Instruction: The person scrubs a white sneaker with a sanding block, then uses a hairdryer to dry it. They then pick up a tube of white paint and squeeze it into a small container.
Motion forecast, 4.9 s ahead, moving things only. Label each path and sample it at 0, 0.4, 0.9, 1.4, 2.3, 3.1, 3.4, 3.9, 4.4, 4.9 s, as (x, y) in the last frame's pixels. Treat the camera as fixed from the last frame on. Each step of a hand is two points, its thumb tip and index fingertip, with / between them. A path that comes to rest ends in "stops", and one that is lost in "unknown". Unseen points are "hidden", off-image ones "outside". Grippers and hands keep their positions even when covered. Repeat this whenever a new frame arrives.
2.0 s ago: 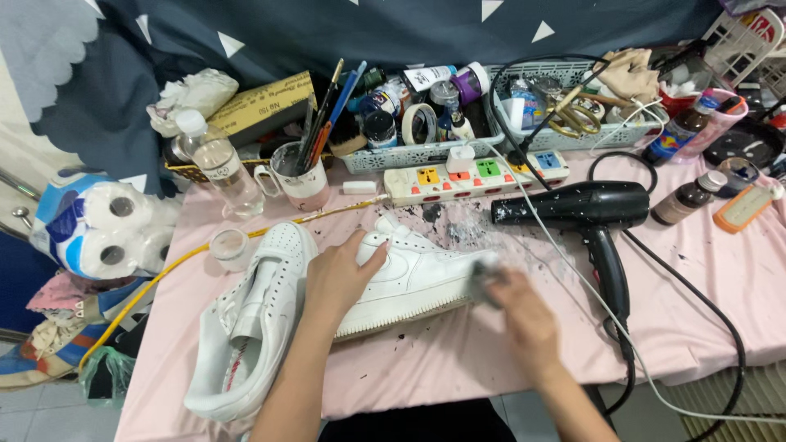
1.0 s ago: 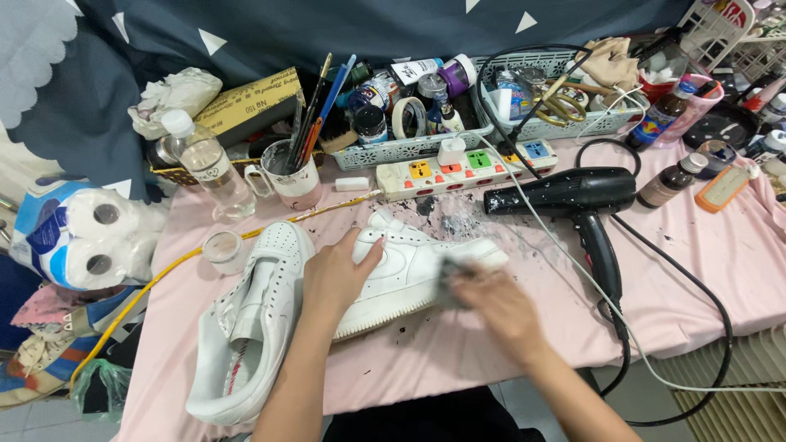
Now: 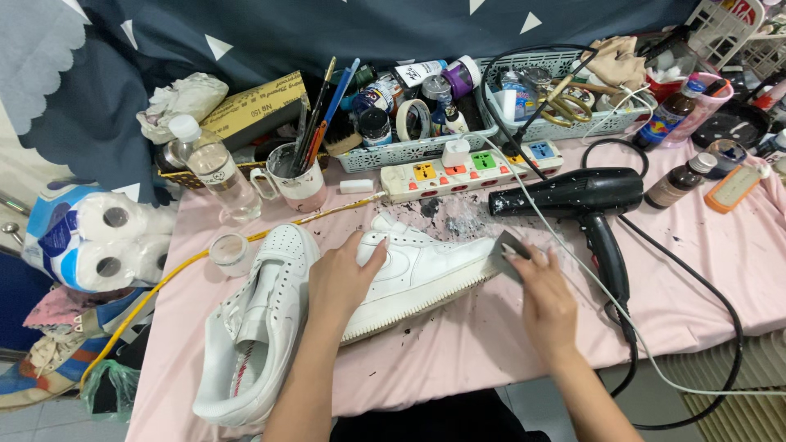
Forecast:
dark gray sanding pad: (508, 254) (395, 315) (510, 259) (459, 286) (509, 268) (435, 298) (444, 285) (500, 258) (507, 250) (481, 278)
right hand: (524, 273)/(510, 259) (423, 335)/(404, 315) (530, 278)/(517, 258) (480, 294)/(466, 280) (514, 287)/(507, 272) (459, 308)/(447, 295) (461, 302)/(447, 290) (516, 278)/(503, 262) (511, 265)/(503, 268) (503, 301)/(493, 286)

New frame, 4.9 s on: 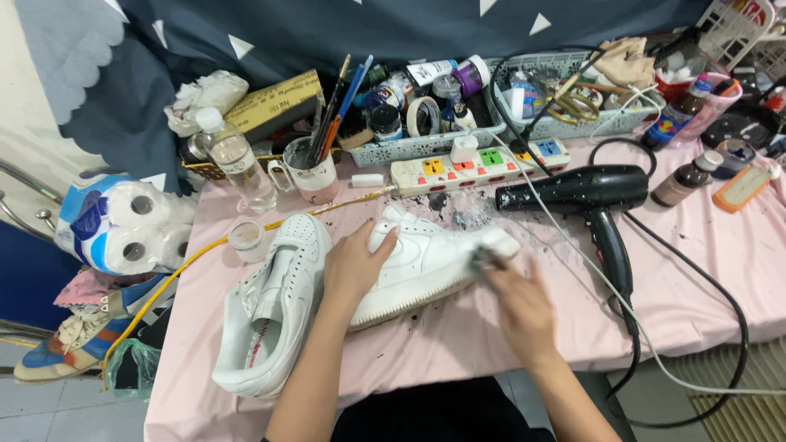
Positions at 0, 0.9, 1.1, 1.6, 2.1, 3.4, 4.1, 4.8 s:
white sneaker: (415, 263) (429, 275) (455, 257) (426, 268) (429, 271) (441, 270) (441, 268) (442, 278)
dark gray sanding pad: (484, 263) (523, 247) (580, 252) (481, 358) (488, 304) (511, 318) (509, 280) (479, 261)
left hand: (397, 235)/(380, 241) (434, 255)/(437, 259) (428, 294)/(427, 259) (387, 286)/(398, 291) (422, 249)/(370, 226) (429, 248)/(385, 231) (426, 250)/(387, 236) (412, 232)/(406, 230)
right hand: (505, 285)/(495, 270) (532, 253)/(522, 259) (579, 275)/(568, 272) (497, 383)/(489, 376) (499, 333)/(482, 316) (516, 337)/(501, 315) (518, 319)/(504, 292) (500, 292)/(483, 277)

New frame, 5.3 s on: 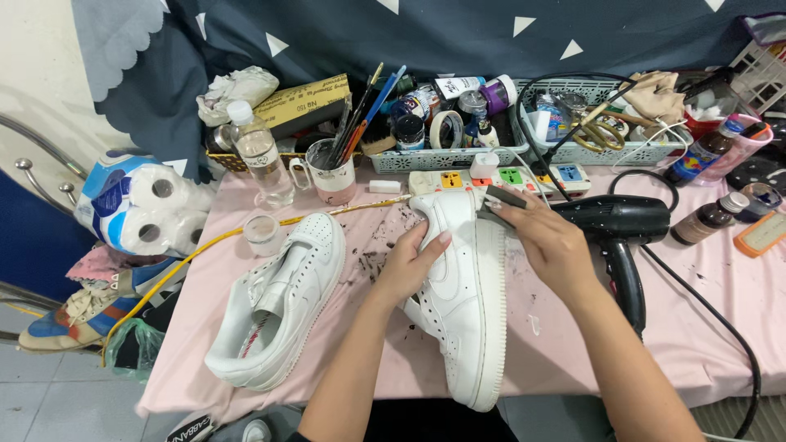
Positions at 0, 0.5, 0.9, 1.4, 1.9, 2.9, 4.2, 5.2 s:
white sneaker: (459, 295) (466, 297) (465, 299) (459, 295) (460, 296) (464, 300) (436, 251) (417, 267)
dark gray sanding pad: (504, 201) (503, 200) (498, 288) (481, 225) (490, 239) (452, 200) (520, 234) (477, 206)
left hand: (447, 236)/(452, 224) (451, 243)/(457, 225) (454, 245)/(459, 228) (441, 231)/(444, 225) (442, 227)/(439, 230) (441, 230)/(431, 238) (468, 271)/(460, 263) (428, 277)/(431, 257)
right hand: (513, 224)/(494, 210) (527, 218)/(509, 204) (516, 283)/(494, 274) (508, 246)/(484, 226) (514, 259)/(495, 241) (467, 215)/(457, 206) (529, 279)/(516, 257) (509, 249)/(486, 218)

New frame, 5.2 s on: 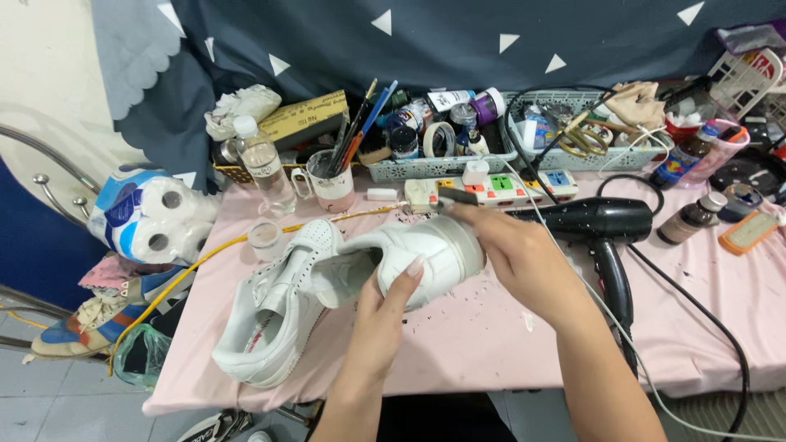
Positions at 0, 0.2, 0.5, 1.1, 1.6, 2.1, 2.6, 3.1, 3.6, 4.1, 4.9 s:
white sneaker: (403, 258) (401, 265) (403, 260) (447, 299) (443, 292) (450, 294) (422, 277) (413, 295) (416, 294) (419, 289) (418, 287)
dark gray sanding pad: (457, 199) (482, 230) (518, 292) (560, 291) (518, 286) (533, 292) (564, 260) (462, 273) (452, 311) (462, 285) (465, 274)
left hand: (412, 267)/(417, 249) (415, 276)/(419, 256) (406, 275)/(415, 251) (498, 317)/(507, 312) (496, 314)/(507, 312) (501, 317)/(510, 313) (413, 326)/(418, 310) (396, 326)/(404, 306) (398, 324)/(408, 314) (404, 321)/(411, 308) (405, 320)/(414, 306)
right hand: (488, 238)/(465, 209) (496, 266)/(477, 245) (514, 312)/(500, 296) (570, 324)/(565, 303) (538, 305)/(521, 286) (562, 310)/(543, 293) (566, 280)/(559, 267) (483, 298)/(477, 287) (472, 331)/(463, 315) (478, 320)/(472, 315) (480, 293)/(474, 281)

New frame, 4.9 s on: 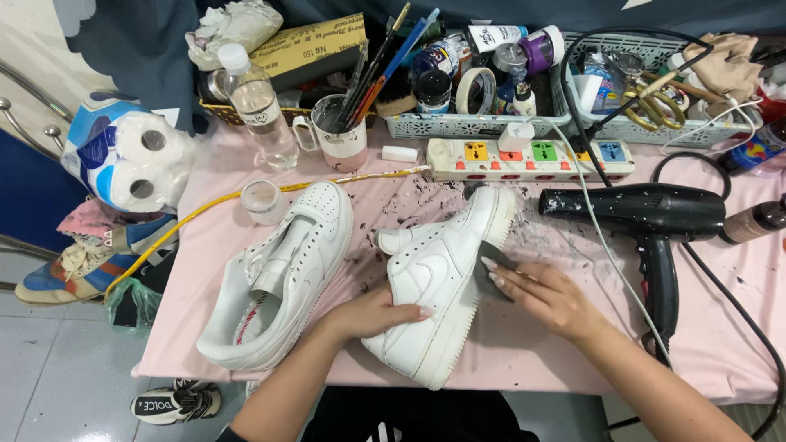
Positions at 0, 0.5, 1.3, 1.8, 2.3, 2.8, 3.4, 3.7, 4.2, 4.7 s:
dark gray sanding pad: (494, 271) (486, 289) (495, 265) (496, 224) (457, 335) (416, 411) (418, 407) (500, 316) (498, 280) (455, 331)
left hand: (423, 317)/(432, 298) (422, 317)/(432, 301) (423, 317)/(436, 301) (425, 309)/(436, 296) (422, 308)/(432, 296) (423, 304)/(433, 294) (424, 299)/(433, 287) (433, 303)/(442, 287) (429, 310)/(434, 291) (424, 314)/(430, 300)
right hand: (509, 294)/(504, 281) (494, 310)/(491, 301) (503, 286)/(497, 278) (509, 245)/(497, 236) (476, 350)/(461, 338) (449, 398)/(434, 385) (446, 406)/(430, 398) (526, 331)/(520, 329) (519, 310)/(512, 295) (473, 323)/(462, 298)

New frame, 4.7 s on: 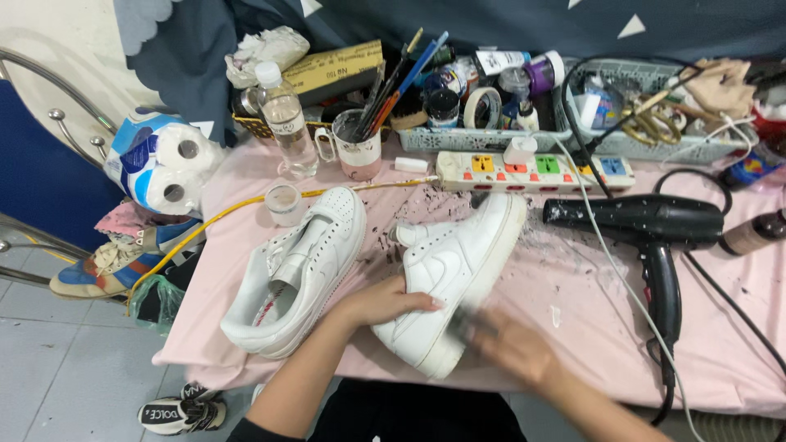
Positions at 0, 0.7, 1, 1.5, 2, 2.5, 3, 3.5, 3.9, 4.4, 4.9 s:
white sneaker: (451, 280) (455, 279) (456, 282) (458, 273) (451, 258) (454, 291) (449, 307) (446, 303) (428, 271) (422, 280) (430, 281)
dark gray sanding pad: (465, 325) (462, 314) (464, 324) (472, 332) (567, 274) (535, 247) (517, 241) (509, 252) (486, 277) (515, 182) hidden
left hand: (435, 306)/(441, 295) (425, 277)/(434, 294) (438, 279)/(446, 275) (442, 278)/(449, 266) (426, 280)/(438, 253) (423, 324)/(435, 300) (422, 333)/(430, 314) (420, 325)/(427, 299) (403, 294)/(412, 274) (402, 293)/(408, 277) (412, 299)/(418, 285)
right hand: (483, 317)/(472, 293) (479, 351)/(449, 330) (484, 363)/(458, 333) (484, 378)/(458, 349) (564, 302)/(551, 287) (561, 250)/(538, 242) (559, 241)/(519, 219) (541, 253)/(516, 238) (509, 295)/(494, 279) (528, 200)/(524, 190) (484, 112)/(473, 108)

